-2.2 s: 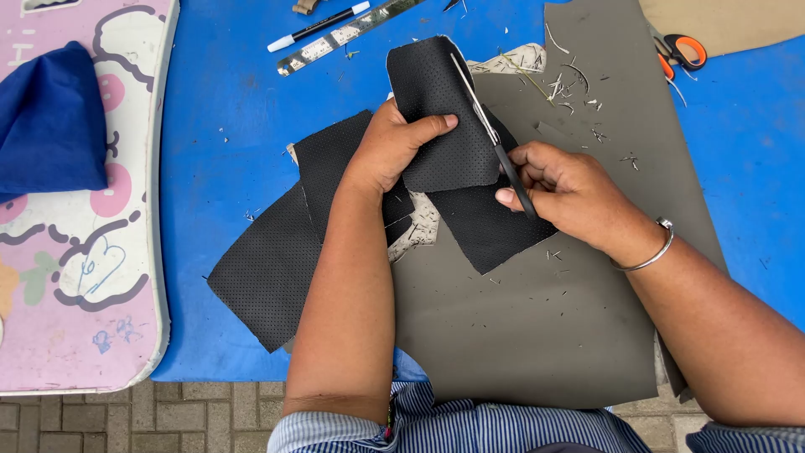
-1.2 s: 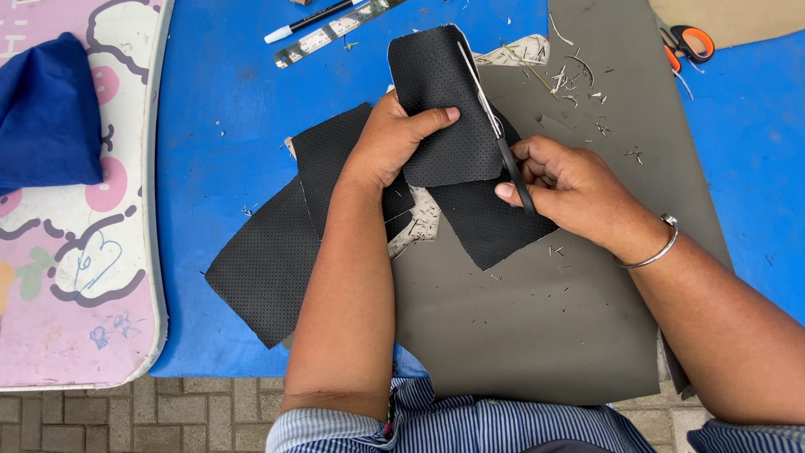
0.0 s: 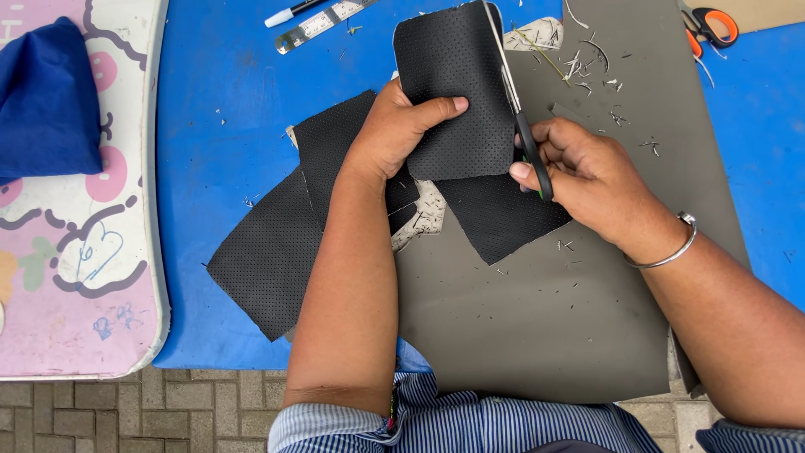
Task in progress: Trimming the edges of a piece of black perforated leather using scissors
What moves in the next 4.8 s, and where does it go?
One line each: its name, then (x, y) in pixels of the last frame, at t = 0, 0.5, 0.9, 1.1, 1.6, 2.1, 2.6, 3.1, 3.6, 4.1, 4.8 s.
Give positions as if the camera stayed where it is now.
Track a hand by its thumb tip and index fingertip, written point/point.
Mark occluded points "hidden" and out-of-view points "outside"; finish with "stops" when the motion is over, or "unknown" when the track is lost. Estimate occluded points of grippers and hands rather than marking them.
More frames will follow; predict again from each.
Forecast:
black perforated leather piece with rounded corners: (455, 92) (462, 108) (490, 143) (488, 148) (458, 76) (410, 72) (425, 76) (432, 78) (432, 81) (434, 81) (439, 83)
scissors with black and green handles: (518, 111) (579, 75) (559, 96) (560, 87) (533, 98) (499, 133) (507, 121) stops
left hand: (463, 106)/(460, 87) (465, 124)/(465, 96) (486, 157)/(498, 136) (496, 160)/(504, 142) (454, 85)/(446, 70) (418, 65)/(408, 48) (431, 75)/(422, 48) (443, 88)/(436, 59) (446, 91)/(437, 60) (447, 90)/(439, 64) (451, 91)/(442, 66)
right hand: (518, 171)/(517, 149) (543, 143)/(551, 102) (539, 164)/(543, 117) (536, 153)/(540, 110) (526, 156)/(528, 137) (516, 191)/(515, 162) (520, 182)/(522, 154) stops

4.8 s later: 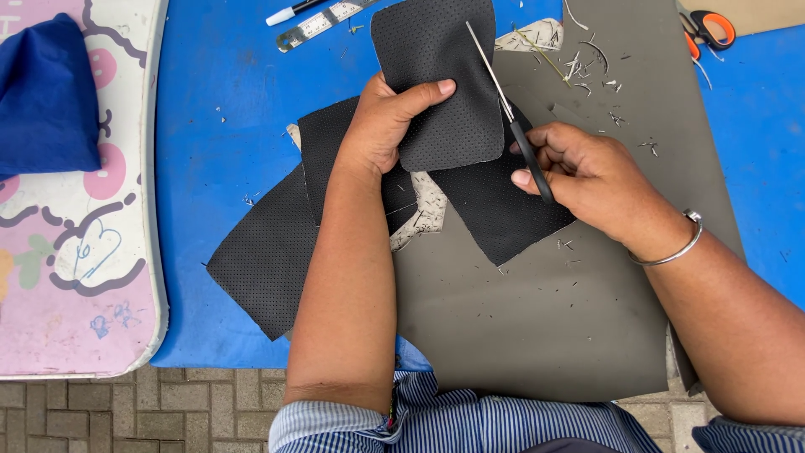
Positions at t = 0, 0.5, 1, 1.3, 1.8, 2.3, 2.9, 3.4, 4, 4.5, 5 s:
black perforated leather piece with rounded corners: (440, 81) (442, 82) (444, 84) (444, 84) (447, 85) (445, 87) (443, 87) (442, 89) (446, 93) (448, 99) (448, 99)
scissors with black and green handles: (511, 117) (507, 121) stops
left hand: (452, 89)/(444, 65) (453, 91)/(447, 66) (457, 92)/(448, 67) (457, 93)/(449, 70) (458, 95)/(449, 72) (460, 93)/(452, 70) (459, 91)/(452, 71) (459, 93)/(452, 75) (462, 99)/(453, 81) (464, 104)/(459, 91) (466, 102)/(459, 91)
right hand: (517, 180)/(518, 153) (511, 184)/(517, 156) (512, 184)/(518, 161) (510, 188)/(518, 165) (509, 188)/(517, 162) (508, 189)/(518, 163) (507, 187)/(514, 163) (508, 192)/(514, 170) (510, 189)/(517, 168) (510, 191)/(519, 169) (510, 188)/(517, 161)

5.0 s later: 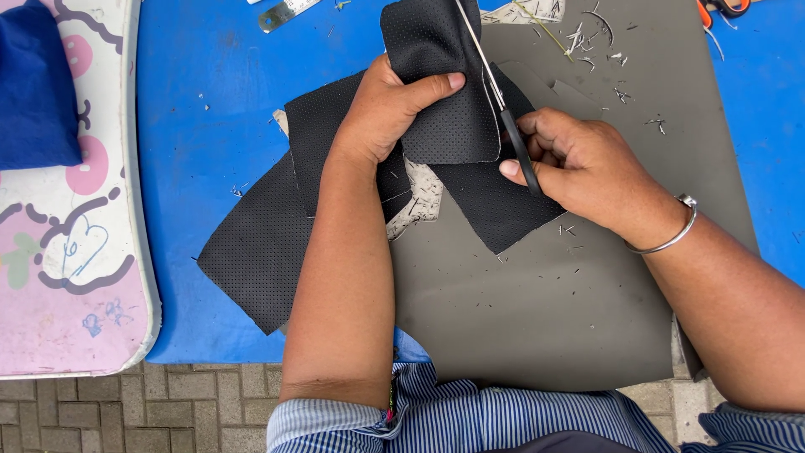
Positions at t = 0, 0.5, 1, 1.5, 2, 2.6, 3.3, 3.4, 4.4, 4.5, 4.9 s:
black perforated leather piece with rounded corners: (441, 78) (440, 79) (437, 79) (437, 80) (437, 81) (438, 81) (442, 83) (442, 81) (492, 130) (496, 150) (534, 92)
scissors with black and green handles: (502, 104) (496, 114) (492, 119) (488, 125) (486, 126) (485, 128) (486, 124) (489, 118) (627, 48) (578, 64) (650, 43)
left hand: (461, 81)/(453, 68) (461, 82)/(457, 67) (462, 81)/(457, 66) (457, 85)/(455, 68) (453, 86)/(452, 73) (462, 85)/(458, 68) (463, 91)/(459, 71) (463, 87)/(458, 70) (483, 143)/(494, 119) (489, 158)/(506, 138) (411, 82)/(491, 68)
right hand: (508, 171)/(516, 143) (509, 177)/(516, 152) (507, 180)/(517, 154) (502, 183)/(510, 154) (501, 186)/(508, 153) (500, 187)/(506, 158) (500, 185)/(508, 153) (499, 184)/(508, 145) (543, 116)/(588, 54) (531, 134)/(555, 78) (587, 81)/(606, 35)

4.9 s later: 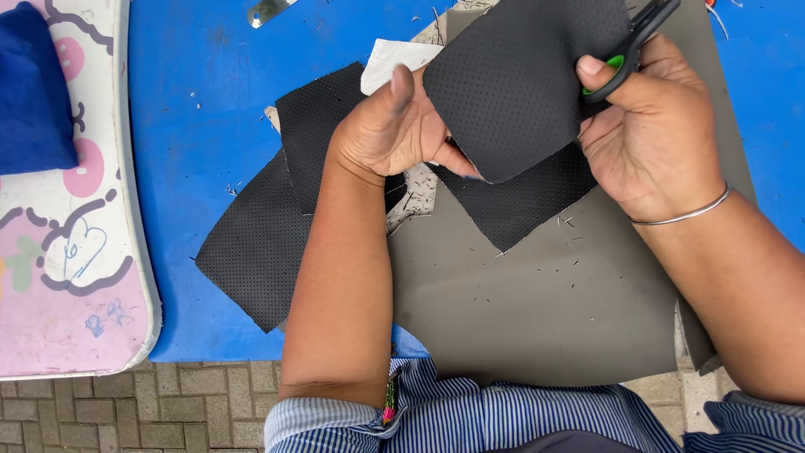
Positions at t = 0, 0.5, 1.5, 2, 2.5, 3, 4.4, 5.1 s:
black perforated leather piece with rounded corners: (528, 81) (509, 64) (396, 7) (409, 12) (424, 24) (441, 37) (483, 136) (462, 52)
scissors with black and green handles: (648, 25) (632, 10) (503, 79) (518, 64) (523, 55) (537, 44) (610, 10) (598, 11)
left hand: (399, 75)/(486, 57) (472, 69)/(465, 37) (383, 20)/outside (390, 25)/(361, 3) (409, 32)/(382, 2) (421, 47)/(399, 15) (451, 106)/(454, 82) (461, 65)/(448, 27)
right hand: (582, 68)/(601, 19) (555, 85)/(594, 55) (508, 143)/(506, 119) (517, 120)/(506, 111) (522, 118)/(515, 104) (531, 105)/(525, 96) (549, 103)/(572, 36) (536, 92)/(565, 44)

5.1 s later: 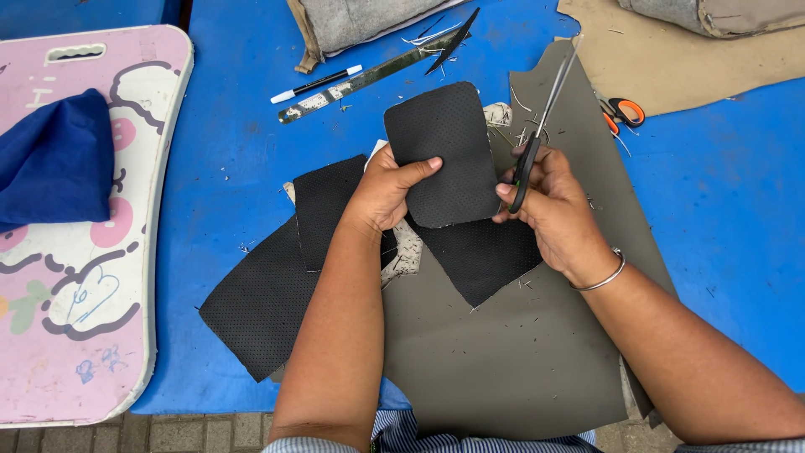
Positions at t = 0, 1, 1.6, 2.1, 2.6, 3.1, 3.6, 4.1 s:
black perforated leather piece with rounded corners: (443, 155) (415, 141) (431, 158) (436, 166) (461, 238) (469, 165) (394, 121) (410, 129)
scissors with black and green handles: (536, 136) (478, 172) (486, 165) (491, 158) (536, 138) (582, 124) (474, 170) (479, 167)
left hand: (442, 164)/(432, 137) (429, 155)/(408, 123) (440, 175)/(426, 138) (441, 186)/(431, 146) (463, 257)/(483, 205) (456, 170)/(448, 144) (384, 119)/(369, 114) (400, 119)/(385, 114)
right hand: (497, 185)/(516, 154) (481, 218)/(480, 203) (487, 206)/(487, 197) (490, 201)/(491, 193) (502, 193)/(526, 145) (526, 163)/(554, 137) (482, 215)/(479, 194) (482, 211)/(480, 196)

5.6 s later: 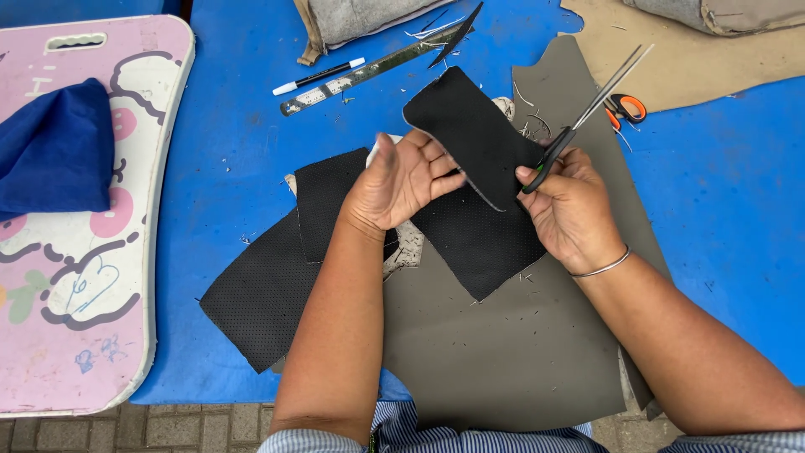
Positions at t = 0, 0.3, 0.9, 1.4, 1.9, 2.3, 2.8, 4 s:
black perforated leather piece with rounded corners: (473, 133) (432, 138) (393, 124) (411, 135) (427, 145) (438, 159) (437, 159) (400, 123)
scissors with black and green handles: (572, 128) (495, 145) (472, 171) (477, 165) (480, 160) (488, 155) (510, 135) (486, 155)
left hand: (379, 139)/(448, 130) (433, 149)/(422, 120) (398, 124)/(381, 106) (413, 137)/(398, 114) (433, 149)/(419, 124) (442, 168)/(433, 138) (441, 165)/(433, 138) (404, 123)/(388, 110)
right hand: (517, 168)/(537, 139) (486, 195)/(494, 164) (486, 214)/(485, 190) (487, 210)/(486, 189) (490, 205)/(489, 187) (492, 200)/(492, 183) (504, 185)/(509, 158) (487, 191)/(487, 184)

